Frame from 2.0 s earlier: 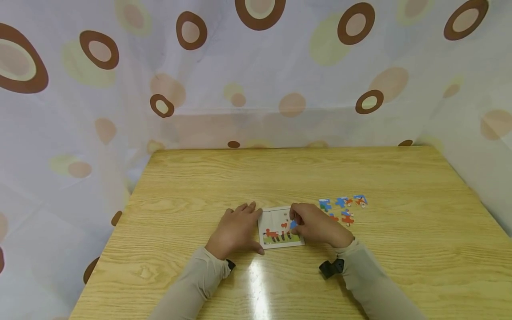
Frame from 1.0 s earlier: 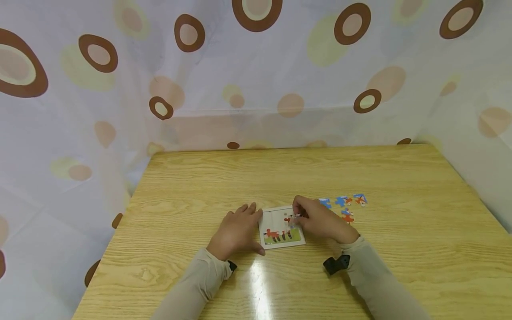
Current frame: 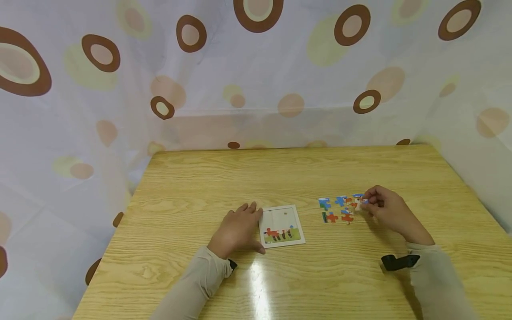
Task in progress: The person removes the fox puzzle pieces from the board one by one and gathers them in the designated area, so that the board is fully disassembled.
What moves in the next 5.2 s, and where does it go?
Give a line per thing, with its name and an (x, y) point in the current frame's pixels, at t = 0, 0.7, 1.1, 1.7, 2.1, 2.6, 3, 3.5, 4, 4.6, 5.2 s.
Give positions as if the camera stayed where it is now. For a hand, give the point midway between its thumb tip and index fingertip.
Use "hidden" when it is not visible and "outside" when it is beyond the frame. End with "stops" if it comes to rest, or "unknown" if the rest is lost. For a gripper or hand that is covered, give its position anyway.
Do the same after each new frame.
blue and white fox puzzle piece: (361, 204) (367, 211) stops
orange and green puzzle piece: (270, 236) (270, 236) (270, 236) (270, 236) (270, 236) (270, 236) (270, 236) (270, 235) (270, 234) (271, 233) (280, 221)
right hand: (362, 201) (369, 207) (369, 207) (340, 203) (299, 210) (276, 222) (276, 229) (273, 229) (275, 229) (275, 228) (284, 217)

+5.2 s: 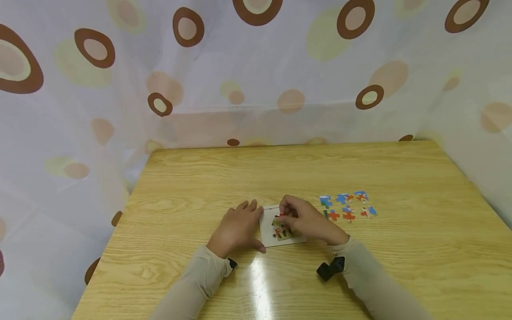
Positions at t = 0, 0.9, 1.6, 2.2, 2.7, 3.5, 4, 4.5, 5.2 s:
orange and green puzzle piece: (281, 220) (337, 224) (333, 228) stops
puzzle piece with fox legs: (282, 234) (282, 234) (282, 234) (282, 234) (282, 234) (280, 235) (283, 234) (291, 232) (337, 225)
right hand: (284, 216) (339, 220) (332, 222) (311, 220) (285, 224) (289, 230) (289, 231) (299, 229) (343, 219)

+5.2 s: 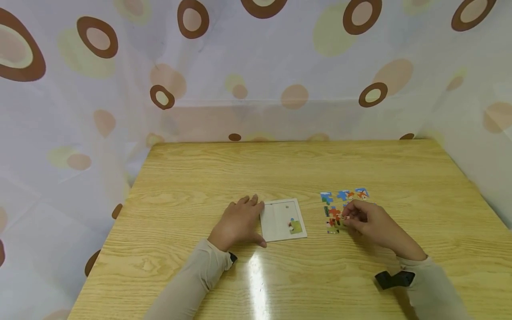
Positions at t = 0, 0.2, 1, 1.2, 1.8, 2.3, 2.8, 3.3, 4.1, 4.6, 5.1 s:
puzzle piece with fox legs: (338, 221) (351, 221) (352, 224) stops
green grass corner puzzle piece: (295, 227) (295, 227) (295, 227) (295, 227) (295, 227) (295, 227) (296, 226) (295, 226) (292, 223) (310, 219) (359, 215)
right hand: (345, 216) (355, 215) (356, 220) (355, 218) (324, 217) (300, 215) (298, 224) (297, 226) (294, 220) (310, 220) (354, 214)

